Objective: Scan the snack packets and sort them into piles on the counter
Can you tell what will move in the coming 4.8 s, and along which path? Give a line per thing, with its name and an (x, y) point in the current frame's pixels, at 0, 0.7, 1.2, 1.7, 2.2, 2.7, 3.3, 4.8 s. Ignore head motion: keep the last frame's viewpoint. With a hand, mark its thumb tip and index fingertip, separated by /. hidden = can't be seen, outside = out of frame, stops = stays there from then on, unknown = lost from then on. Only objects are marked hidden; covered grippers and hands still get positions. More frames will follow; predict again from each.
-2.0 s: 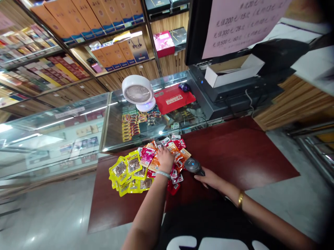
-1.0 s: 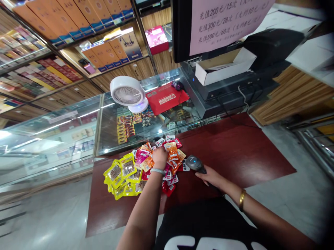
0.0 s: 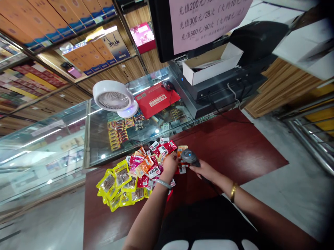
handheld barcode scanner: (190, 158) (202, 153) (202, 154) (197, 157) (199, 154) (199, 160) (195, 163) (199, 168)
orange snack packet: (175, 150) (193, 147) (202, 148) (202, 148) (202, 148) (202, 148) (202, 148) hidden
red snack packet: (169, 146) (169, 146) (172, 146) (175, 147) (187, 148) (190, 153) stops
orange snack packet: hidden hidden hidden (178, 162) (178, 162) (178, 162) (184, 157) (193, 159)
right hand: (189, 167)/(190, 163) (200, 159)/(203, 162) (200, 161)/(201, 162) (196, 165)/(199, 166) (198, 162)/(202, 165) (197, 168)/(199, 167) (194, 172)/(196, 169) (198, 178)/(200, 175)

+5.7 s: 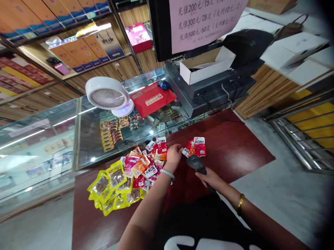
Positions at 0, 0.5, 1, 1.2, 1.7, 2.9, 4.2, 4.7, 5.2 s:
handheld barcode scanner: (196, 164) (190, 164) (190, 164) (191, 166) (193, 166) (189, 164) (193, 167) (193, 167) (190, 163)
red snack packet: (161, 144) (167, 145) (175, 148) (181, 149) (193, 143) stops
orange snack packet: hidden hidden (163, 153) (163, 153) (163, 153) (173, 154) (194, 154) stops
red snack packet: hidden hidden hidden hidden hidden hidden hidden (172, 147) (179, 145)
left hand: (182, 149)/(180, 146) (165, 149)/(161, 148) unknown
right hand: (195, 173)/(198, 172) (189, 173)/(190, 169) (189, 174)/(189, 169) (191, 175)/(191, 170) (192, 176)/(194, 173) (188, 173)/(189, 169) (191, 176)/(193, 174) (192, 177)/(193, 174) (189, 173)/(190, 170)

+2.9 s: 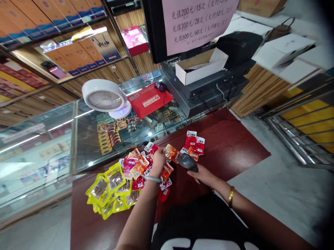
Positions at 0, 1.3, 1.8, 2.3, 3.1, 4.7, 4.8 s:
orange snack packet: (172, 153) (192, 153) (192, 153) (192, 153) (192, 153) hidden hidden
red snack packet: hidden hidden (170, 146) (177, 144) (188, 141) stops
red snack packet: hidden (152, 151) (152, 151) (152, 151) (152, 151) (189, 148) (190, 148)
left hand: (166, 150)/(168, 151) (175, 150)/(176, 149) (169, 141)/(170, 142) unknown
right hand: (187, 172)/(187, 168) (190, 175)/(192, 173) (190, 176)/(192, 172) (188, 172)/(189, 169) stops

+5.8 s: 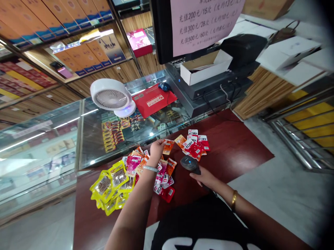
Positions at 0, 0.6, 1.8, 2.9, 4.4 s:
orange snack packet: (168, 147) (177, 148) (197, 146) stops
orange snack packet: hidden hidden (178, 154) (220, 153) (220, 153)
left hand: (167, 141)/(167, 144) (175, 142)/(175, 144) (171, 148)/(169, 149) (157, 153)/(151, 149) (181, 148)/(181, 145)

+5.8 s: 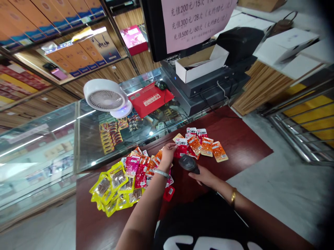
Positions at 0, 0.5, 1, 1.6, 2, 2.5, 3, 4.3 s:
red snack packet: (181, 147) (212, 159) stops
orange snack packet: hidden (165, 153) (173, 152) (185, 149) (206, 159) stops
orange snack packet: hidden hidden hidden (167, 155) (167, 155) (167, 155) (167, 156) (198, 147)
left hand: (179, 145)/(178, 145) (163, 155)/(157, 150) (171, 159)/(166, 153) (182, 155)/(180, 152) (186, 153)/(185, 149) (167, 158)/(162, 156) (163, 156)/(164, 155) (182, 152)/(180, 146)
right hand: (188, 175)/(188, 169) (191, 175)/(192, 171) (189, 174)/(189, 167) (193, 176)/(194, 170) (193, 177)/(194, 172) (191, 177)/(192, 172) (190, 175)/(192, 171) (194, 176)/(195, 172)

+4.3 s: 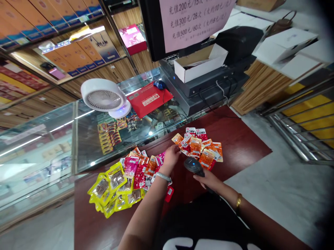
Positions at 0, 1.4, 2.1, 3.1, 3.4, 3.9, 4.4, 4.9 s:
handheld barcode scanner: (194, 167) (194, 166) (189, 169) (192, 168) (198, 169) (193, 171) (185, 173) (188, 173)
red snack packet: hidden (162, 165) (162, 165) (178, 163) (194, 151) (201, 144) stops
pink snack packet: hidden hidden hidden hidden (166, 171) (166, 171) (170, 174) (177, 167)
left hand: (180, 152)/(179, 146) (189, 155)/(190, 149) (163, 169)/(155, 164) (177, 164)/(175, 162) (192, 155)/(190, 150) (169, 173)/(160, 167) (165, 175)/(163, 173) (171, 167)/(171, 165)
right hand: (193, 176)/(194, 172) (193, 177)/(195, 174) (189, 180)/(190, 175) (191, 180)/(192, 175) (196, 180)/(199, 178) (192, 181)/(194, 178) (185, 185)/(186, 178) (188, 183)/(189, 177)

